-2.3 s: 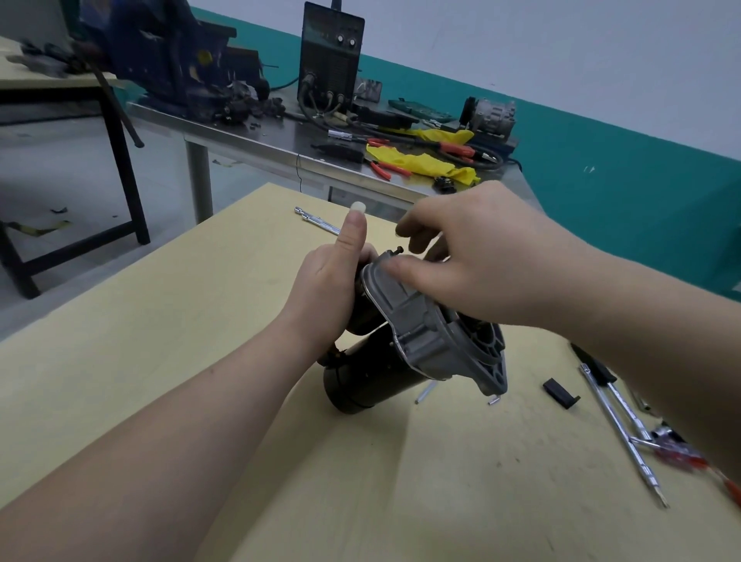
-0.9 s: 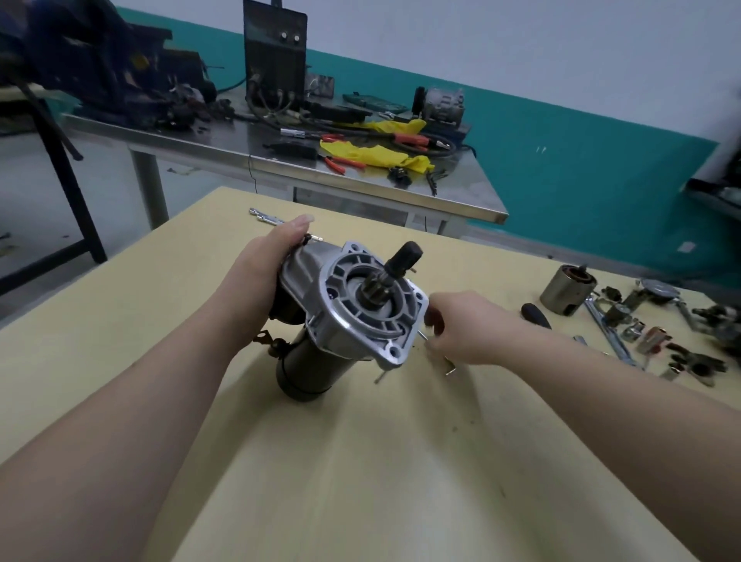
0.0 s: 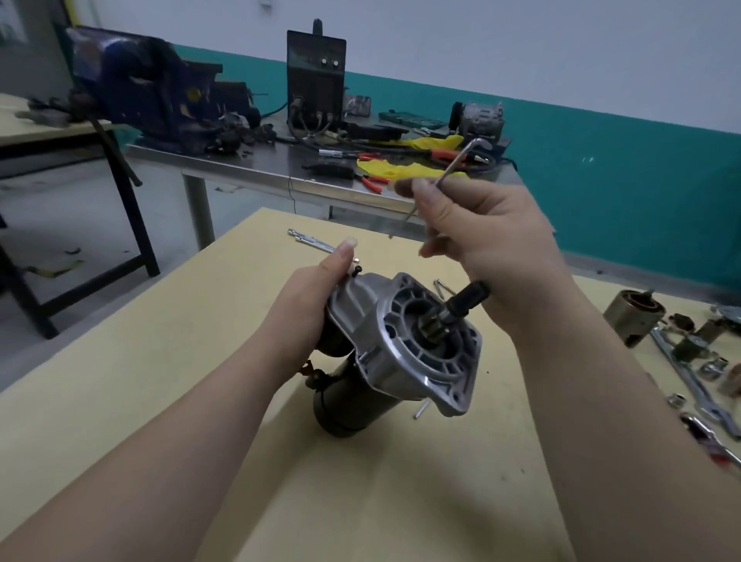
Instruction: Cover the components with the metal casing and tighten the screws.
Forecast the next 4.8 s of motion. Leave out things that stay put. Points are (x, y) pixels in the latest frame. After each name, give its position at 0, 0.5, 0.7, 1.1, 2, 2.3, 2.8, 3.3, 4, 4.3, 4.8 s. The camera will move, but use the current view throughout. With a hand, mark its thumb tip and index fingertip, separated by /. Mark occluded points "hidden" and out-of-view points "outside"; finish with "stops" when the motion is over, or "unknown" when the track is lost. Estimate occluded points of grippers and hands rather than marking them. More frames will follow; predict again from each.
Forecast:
thin silver hex key: (447, 173) (407, 225) (411, 223) (392, 215) (416, 215) (409, 217) (407, 225) (406, 225) (405, 230) (417, 226) (412, 232)
left hand: (353, 239)/(356, 300) (363, 252)/(362, 299) (362, 256)/(362, 302) (354, 247)/(371, 308) (370, 246)/(382, 272) (368, 237)/(392, 269) (347, 227)/(391, 269) (355, 231)/(388, 271) (347, 227)/(384, 272) (345, 225)/(381, 264) (363, 244)/(383, 272)
right hand: (418, 192)/(404, 190) (392, 238)/(394, 227) (395, 235)/(393, 222) (360, 229)/(390, 229) (389, 211)/(385, 194) (404, 205)/(401, 182) (390, 227)/(396, 220) (386, 240)/(385, 228) (374, 238)/(401, 240) (396, 230)/(383, 215) (376, 232)/(408, 247)

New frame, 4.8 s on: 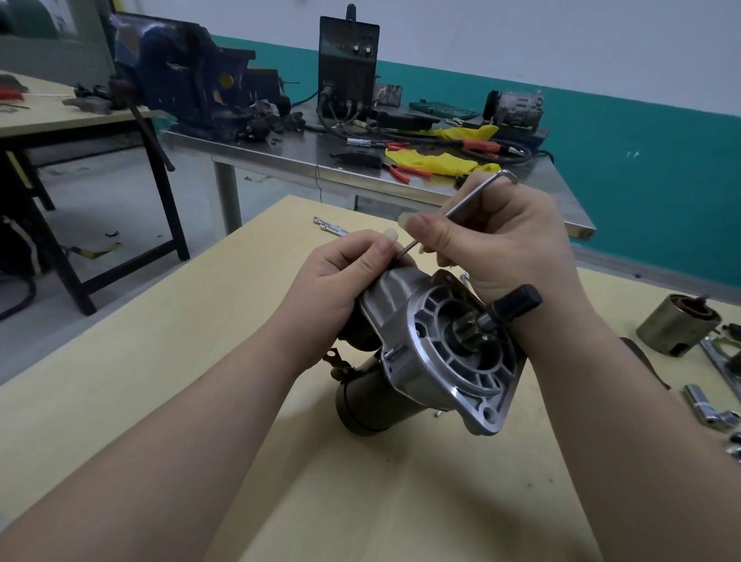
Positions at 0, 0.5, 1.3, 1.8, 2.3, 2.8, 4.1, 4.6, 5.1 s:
starter motor with metal casing: (421, 350) (422, 348) (382, 320) (403, 326) (406, 325) (402, 328) (396, 332) (404, 326) (382, 322)
thin silver hex key: (453, 210) (582, 166) (536, 242) (516, 276) (517, 276) (515, 275) (521, 285) (521, 282) (539, 247)
left hand: (391, 230)/(411, 261) (392, 238)/(410, 260) (338, 233)/(358, 250) (325, 239)/(382, 268) (356, 252)/(375, 239) (342, 261)/(366, 250) (354, 238)/(358, 246) (353, 227)/(388, 254) (334, 251)/(357, 268)
right hand: (406, 216)/(439, 235) (550, 198)/(514, 177) (409, 299)/(423, 232) (433, 294)/(438, 257) (447, 301)/(434, 256) (449, 304)/(431, 256) (441, 305)/(428, 253) (442, 297)/(435, 252) (500, 260)/(499, 278)

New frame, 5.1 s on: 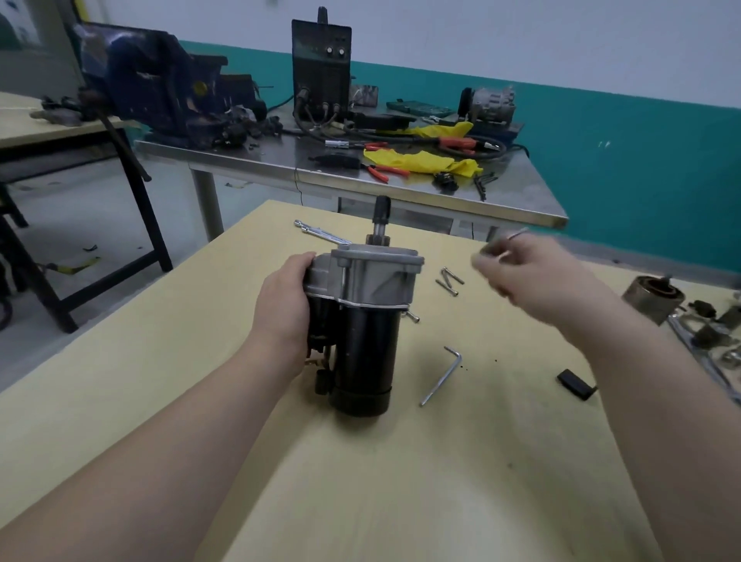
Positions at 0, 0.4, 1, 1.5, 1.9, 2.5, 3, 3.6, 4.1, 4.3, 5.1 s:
starter motor with metal casing: (364, 319) (358, 322) (364, 324) (374, 327) (380, 335) (377, 338) (376, 340) (385, 341) (386, 336) (391, 337) (384, 337)
thin silver hex key: (509, 238) (486, 335) (493, 339) (509, 348) stops
thicker silver hex key: (443, 378) (443, 378) (422, 320) (495, 208) (434, 199) (416, 212) (420, 216) (422, 246) (409, 227) (414, 224) (397, 218)
left hand: (313, 252)/(335, 268) (314, 250)/(333, 259) (318, 250)/(337, 265) (317, 253)/(342, 276) (323, 251)/(353, 277) (323, 249)/(356, 273) (327, 250)/(357, 276) (336, 252)/(355, 286) (335, 247)/(355, 284) (340, 250)/(357, 284) (342, 251)/(356, 279)
right hand: (473, 252)/(474, 270) (499, 336)/(498, 333) (441, 329)/(414, 309) (458, 200)/(443, 178) (412, 226)/(429, 176) (399, 235)/(411, 206) (399, 239)/(412, 125) (437, 177)/(416, 178) (413, 176)/(403, 196) (411, 175)/(413, 203) (390, 172)/(387, 200)

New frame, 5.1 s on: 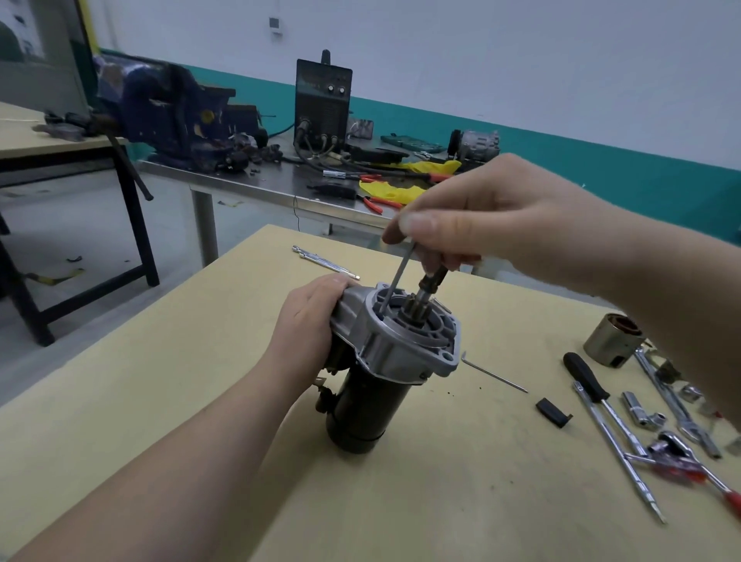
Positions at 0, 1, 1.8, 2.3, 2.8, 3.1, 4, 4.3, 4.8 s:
thicker silver hex key: (403, 265) (425, 274) (409, 277) (409, 275) (408, 276) (539, 227) hidden hidden hidden
left hand: (345, 283)/(355, 308) (354, 276)/(348, 305) (359, 273)/(357, 316) (352, 269)/(352, 309) (351, 271)/(351, 312) (347, 269)/(348, 316) (329, 263)/(363, 310) (326, 257)/(350, 310) (351, 287)/(359, 306)
right hand: (399, 228)/(393, 247) (434, 233)/(408, 197) (425, 233)/(419, 238) (420, 238)/(411, 190) (421, 244)/(408, 228) (563, 193)/(579, 151) (394, 350)/(420, 300) (387, 350)/(416, 303) (409, 362)/(426, 303)

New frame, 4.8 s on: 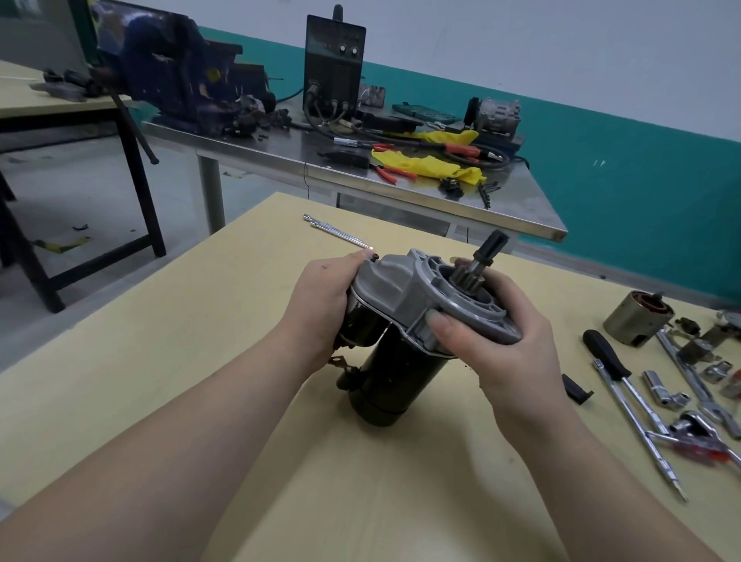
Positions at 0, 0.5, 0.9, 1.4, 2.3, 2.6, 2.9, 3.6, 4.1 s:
starter motor with metal casing: (409, 328) (415, 332) (414, 333) (399, 330) (388, 322) (392, 325) (397, 327) (407, 339) (407, 342)
thin silver hex key: (525, 353) (525, 353) (525, 353) (525, 353) (525, 353) (499, 339) (513, 276) (388, 194) (381, 194)
left hand: (372, 253)/(379, 274) (378, 260)/(372, 296) (377, 258)/(368, 293) (352, 217)/(394, 254) (345, 246)/(355, 269) (348, 247)/(356, 264) (353, 247)/(357, 272) (364, 263)/(378, 281) (361, 262)/(373, 286)
right hand: (439, 329)/(455, 269) (387, 229)/(380, 233) (361, 254)/(371, 257) (343, 249)/(368, 250) (459, 355)/(438, 348) (510, 351)/(502, 337) (509, 269)/(492, 250) (404, 201)/(398, 197) (398, 208)/(388, 198)

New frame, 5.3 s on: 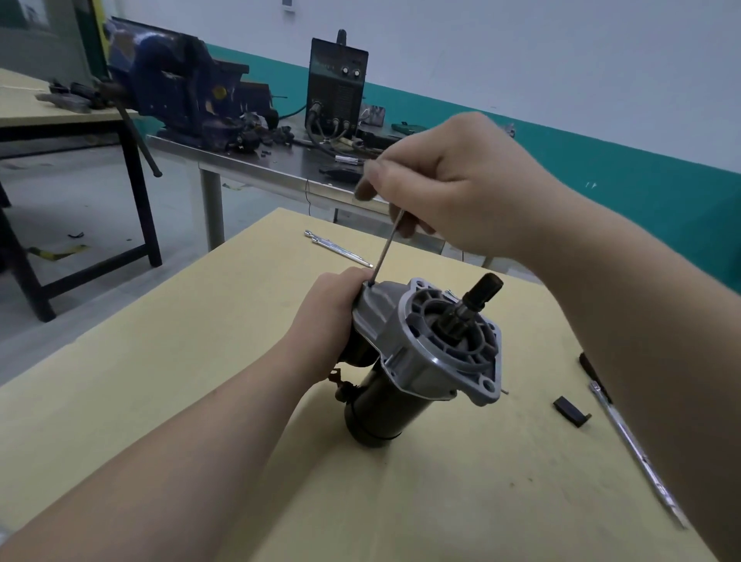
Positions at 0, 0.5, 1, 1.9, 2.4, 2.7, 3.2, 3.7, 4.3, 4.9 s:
thin silver hex key: (391, 235) (386, 224) (383, 223) (384, 226) (382, 231) (394, 233) (386, 226) (383, 234) (378, 231) (372, 228)
left hand: (374, 272)/(379, 294) (375, 271)/(381, 298) (369, 269)/(378, 301) (356, 276)/(363, 303) (368, 272)/(377, 299) (371, 279)/(378, 303) (373, 274)/(385, 304) (372, 270)/(369, 296) (367, 270)/(371, 295) (369, 269)/(381, 294)
right hand: (384, 165)/(382, 198) (387, 203)/(377, 202) (378, 236)/(364, 229) (368, 239)/(369, 151) (385, 190)/(354, 175) (382, 156)/(364, 173) (379, 197)/(394, 188) (385, 191)/(358, 192) (387, 199)/(368, 187) (366, 189)/(343, 167)

